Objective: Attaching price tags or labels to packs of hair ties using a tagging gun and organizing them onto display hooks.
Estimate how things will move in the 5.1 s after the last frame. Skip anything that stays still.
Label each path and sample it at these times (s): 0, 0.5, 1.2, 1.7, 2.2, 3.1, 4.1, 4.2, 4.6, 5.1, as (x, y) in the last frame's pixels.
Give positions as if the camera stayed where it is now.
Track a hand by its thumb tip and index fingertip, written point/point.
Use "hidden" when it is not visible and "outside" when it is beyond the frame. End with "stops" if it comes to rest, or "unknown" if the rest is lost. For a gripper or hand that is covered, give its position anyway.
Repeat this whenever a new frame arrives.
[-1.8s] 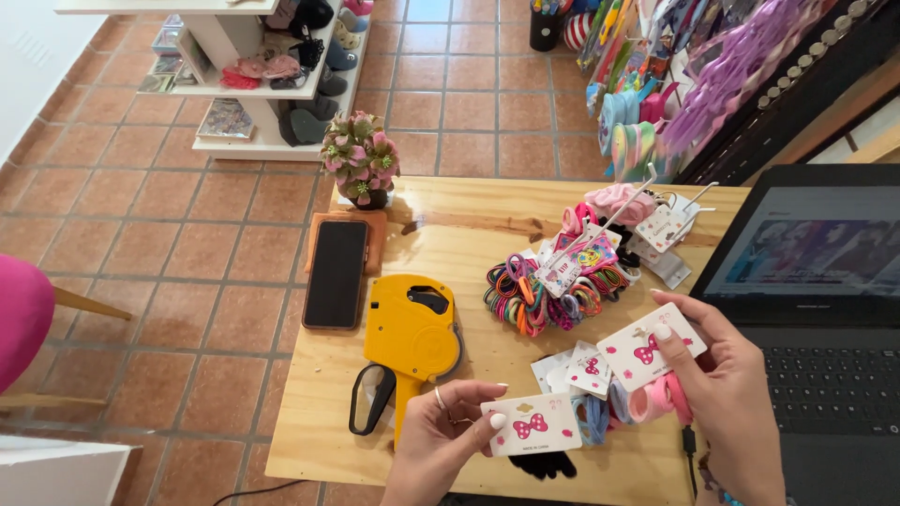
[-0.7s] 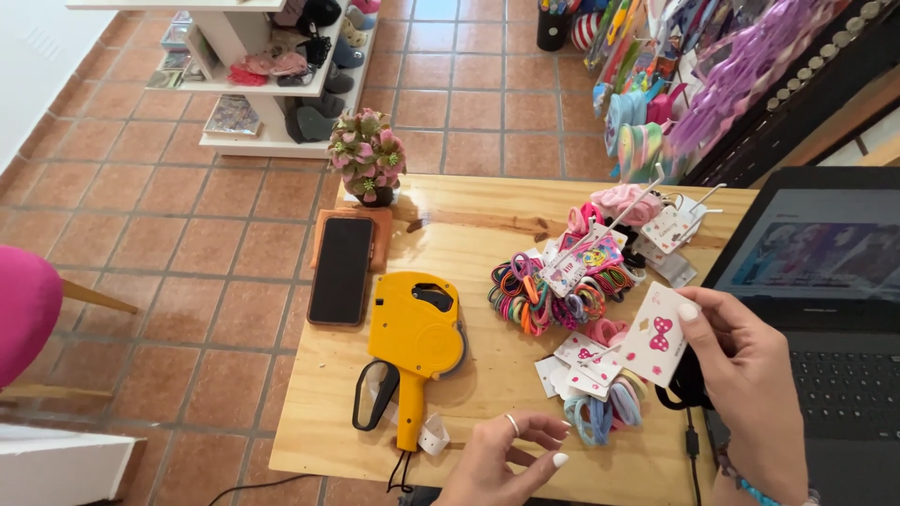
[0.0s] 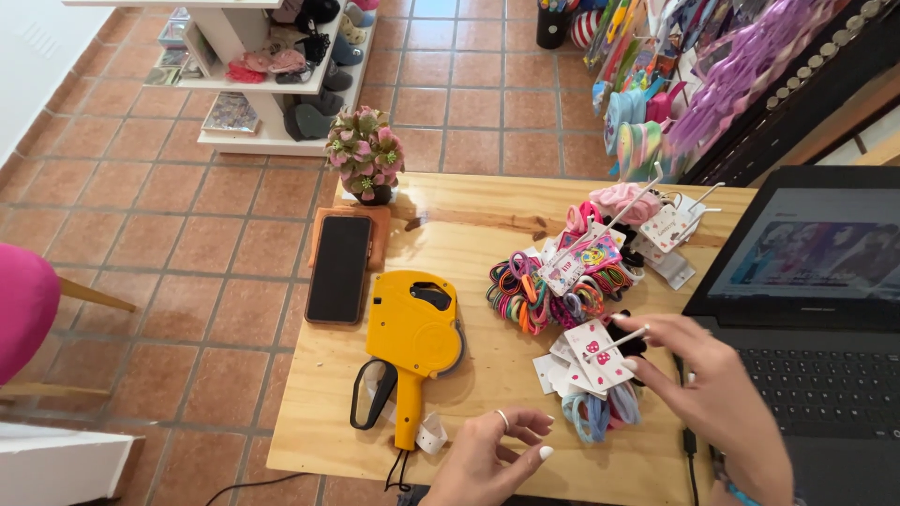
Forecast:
bow card of black hair ties: (602, 351) (576, 368) (566, 434) (563, 412) (570, 407) (592, 415) (561, 430) (563, 437) (560, 447) (628, 446)
bow card of pink hair ties: hidden hidden hidden (518, 395) (543, 391) (543, 380) (521, 402) (518, 407) (529, 402) (543, 394)
bow card of pastel hair ties: hidden hidden hidden hidden hidden (531, 406) (517, 449) (516, 452) (512, 464) (583, 464)
white display hook with blue hair ties: (582, 377) (571, 381) (532, 412) (493, 390) (512, 387) (498, 387) (494, 377) (486, 375) (477, 375) (394, 332)
left hand: (548, 445)/(550, 429) (531, 455)/(485, 340) (497, 422)/(523, 364) (463, 402)/(486, 355) (538, 450)/(490, 373) (482, 393)/(472, 364) (466, 381)/(473, 353) (463, 377)/(472, 351) (466, 373)/(480, 351) (370, 329)/(367, 305)
right hand: (632, 361)/(623, 326) (700, 359)/(687, 354) outside/(546, 322) (553, 454)/(571, 332) (527, 444)/(532, 335) (640, 503)/(569, 324) (563, 445)/(535, 389) (557, 439)/(540, 387) (547, 455)/(529, 384) (618, 445)/(609, 414)

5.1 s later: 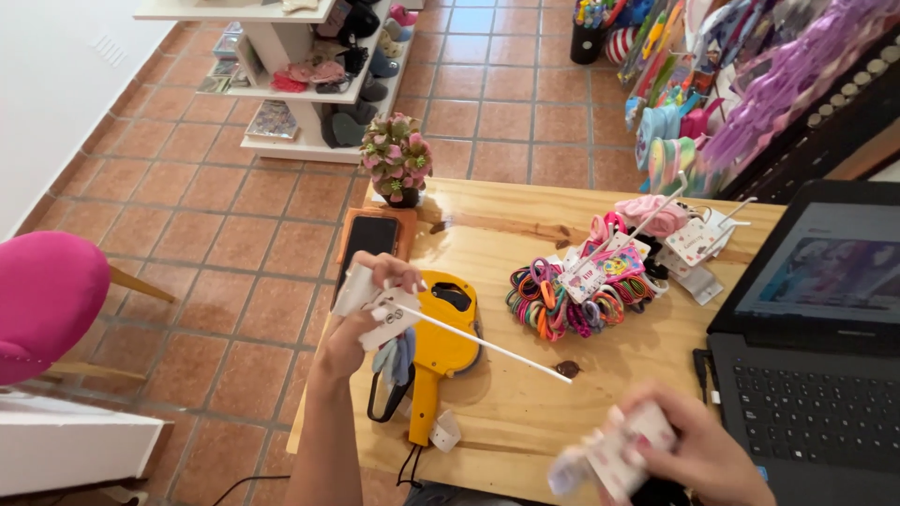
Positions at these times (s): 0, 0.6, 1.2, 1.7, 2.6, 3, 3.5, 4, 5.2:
bow card of black hair ties: (636, 453) (602, 382) (604, 442) (537, 419) (463, 370) (463, 371) (455, 366) (458, 368) (444, 364)
bow card of pink hair ties: (550, 390) (567, 382) (567, 382) (567, 382) (565, 362) (638, 365) (654, 432) (613, 455) (470, 377)
bow card of pastel hair ties: (586, 462) (543, 352) stops
white display hook with blue hair ties: (409, 319) (422, 331) (438, 338) (477, 365) (439, 358) (437, 358) (429, 355) (432, 357) (425, 363)
left hand: (387, 314)/(385, 291) (400, 329)/(400, 304) (418, 333)/(419, 312) (468, 353)/(472, 334) (397, 334)/(410, 322) (394, 333)/(407, 322) (382, 331)/(397, 319) (387, 330)/(401, 320) (384, 337)/(400, 327)
right hand: (625, 451)/(618, 420) (628, 372)/(587, 366) (622, 382)/(603, 408) (559, 391)/(555, 377) (591, 360)/(592, 356) (684, 367)/(688, 371) (703, 419)/(693, 405) (637, 416)/(632, 403) (563, 355)/(578, 345)

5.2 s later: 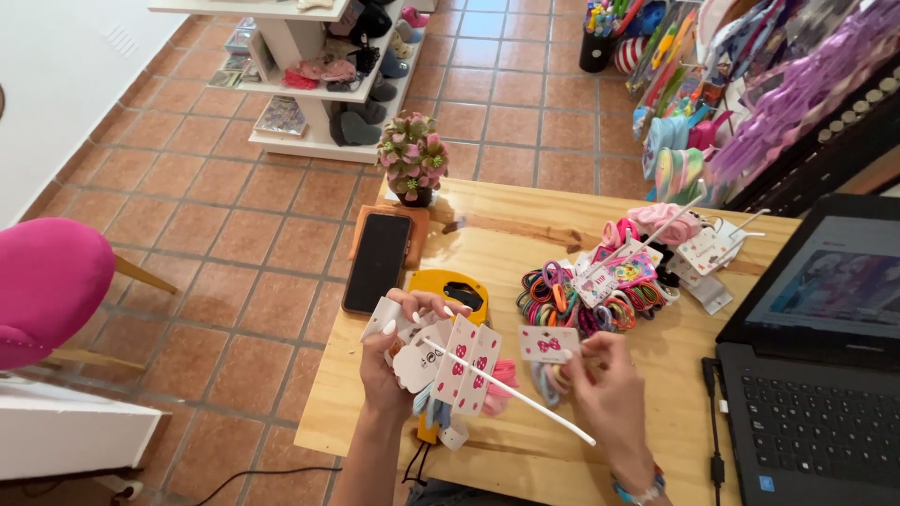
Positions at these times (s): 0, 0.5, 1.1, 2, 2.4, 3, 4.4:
bow card of black hair ties: (456, 361) (463, 355) (464, 353) (495, 359) (521, 360) hidden hidden
bow card of pink hair ties: (482, 374) (488, 368) (489, 368) (515, 365) (545, 364) hidden hidden
bow card of pastel hair ties: (550, 353) (607, 437) (599, 441) (538, 405) (568, 398) (527, 186) (473, 205)
white display hook with blue hair ties: (437, 360) (444, 355) (447, 355) (472, 357) (505, 350) (520, 195) (462, 221)
left hand: (398, 332)/(412, 323) (406, 327)/(422, 317) (409, 327)/(426, 317) (440, 315)/(458, 314) (486, 343)/(473, 268) (511, 419)/(520, 395) (539, 453)/(548, 430)
right hand: (569, 357)/(585, 347) (642, 405)/(655, 400) (628, 409)/(634, 400) (575, 420)/(599, 406) (611, 395)/(605, 399) (538, 152)/(537, 156) (599, 237)/(628, 204)

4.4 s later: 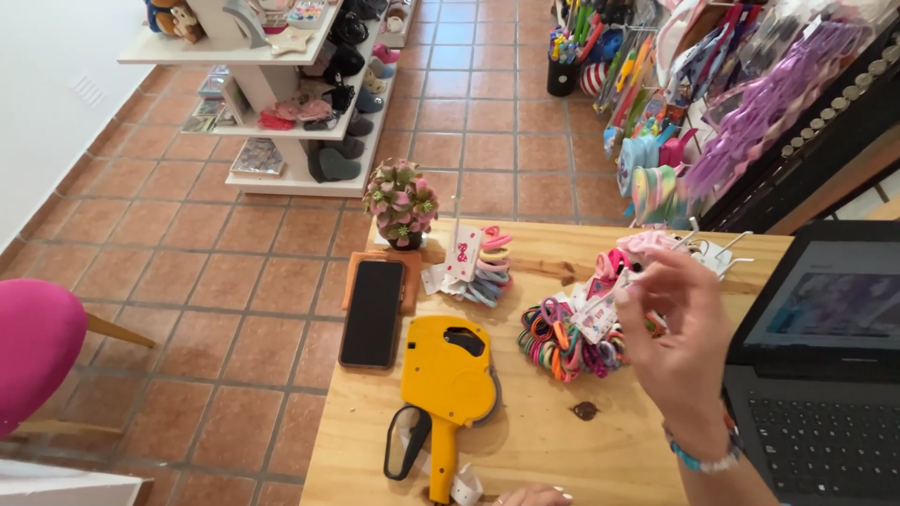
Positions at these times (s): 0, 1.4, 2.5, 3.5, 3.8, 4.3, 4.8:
white display hook with multicolored hair ties: (572, 333) (563, 385) (576, 382) stops
printed card of assorted hair ties: (596, 319) (591, 405) (613, 460) (570, 453) (547, 445) (539, 456) (504, 452)
left hand: outside/(570, 481) (577, 476)/(562, 404) (564, 454)/(572, 427) (545, 458)/(529, 394) (533, 449)/(519, 405) (513, 444)/(495, 397) (423, 392)/(402, 370)
right hand: (613, 291)/(639, 257) (583, 432)/(586, 365) (662, 441)/(580, 437) (553, 493)/(587, 433) (544, 500)/(567, 415) (548, 464)/(556, 419) (479, 437)/(496, 369)

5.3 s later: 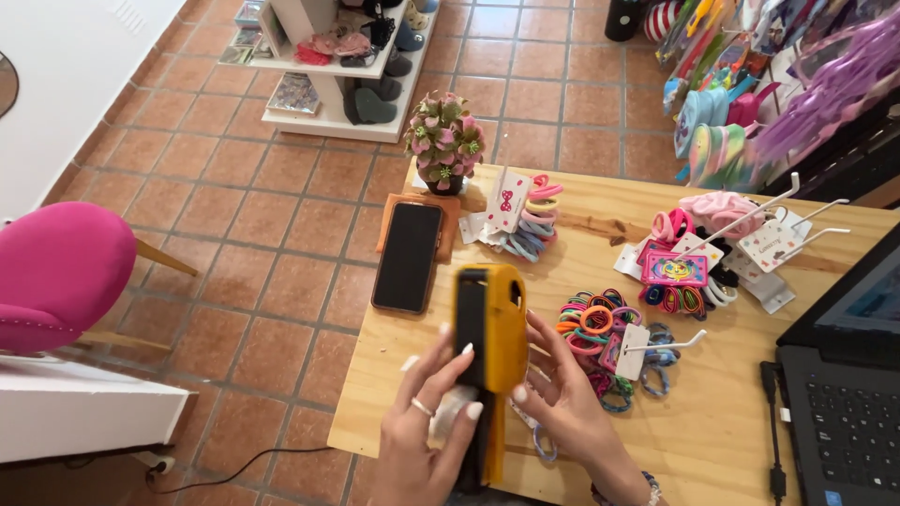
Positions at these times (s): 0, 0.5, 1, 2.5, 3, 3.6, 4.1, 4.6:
yellow price label gun: (488, 340) (507, 400) (529, 373) (425, 400) (449, 388) (524, 432) (532, 429) (525, 436)
left hand: (473, 403)/(469, 351) (523, 470)/(474, 317) (471, 505)/(409, 330) (368, 321)/(416, 304) (407, 315)/(446, 295) (492, 388)/(503, 347) (504, 395)/(510, 350) (497, 406)/(504, 360)
right hand: (518, 388)/(527, 317) (553, 487)/(502, 351) (606, 355)/(562, 330) (574, 433)/(588, 410) (571, 416)/(577, 405) (568, 412)/(554, 386) (581, 417)/(567, 390) (572, 429)/(559, 401)

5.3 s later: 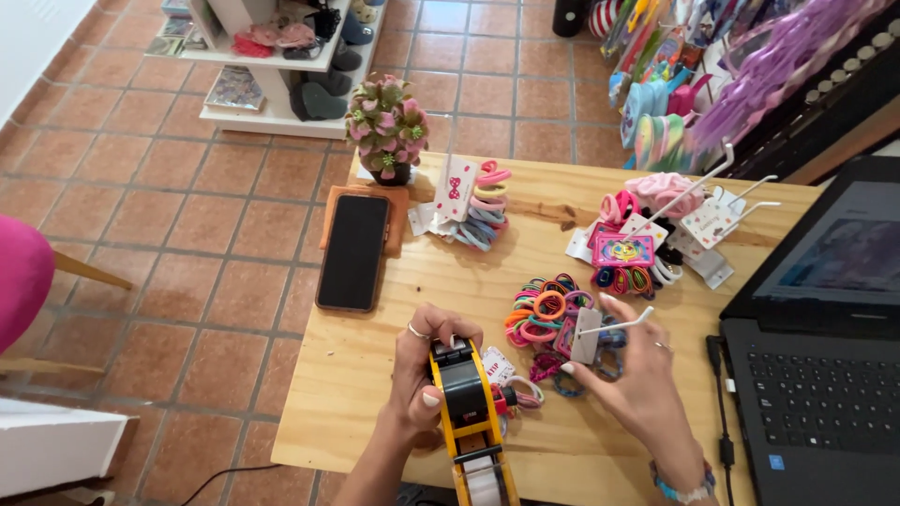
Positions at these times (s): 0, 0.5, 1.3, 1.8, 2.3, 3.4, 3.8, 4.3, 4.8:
white display hook with multicolored hair ties: (568, 327) (568, 331) (586, 335) (570, 324) (571, 311) stops
yellow price label gun: (470, 420) (472, 413) (467, 406) (459, 402) (451, 396) (474, 418) (475, 416) (479, 422) (482, 422)
left hand: (434, 390)/(445, 347) (437, 385)/(448, 343) (436, 378)/(444, 339) (428, 374)/(440, 336) (408, 352)/(434, 334) (434, 358)/(451, 341) (438, 357)/(453, 339) (444, 362)/(458, 341) (447, 364)/(461, 340)
right hand: (571, 366)/(606, 301) (556, 359)/(569, 324) (621, 371)/(633, 328) (597, 352)/(613, 313) (603, 330)/(661, 298) (529, 388)/(519, 383) (521, 382)/(516, 387) (525, 397)/(539, 397) (528, 397)/(553, 406)

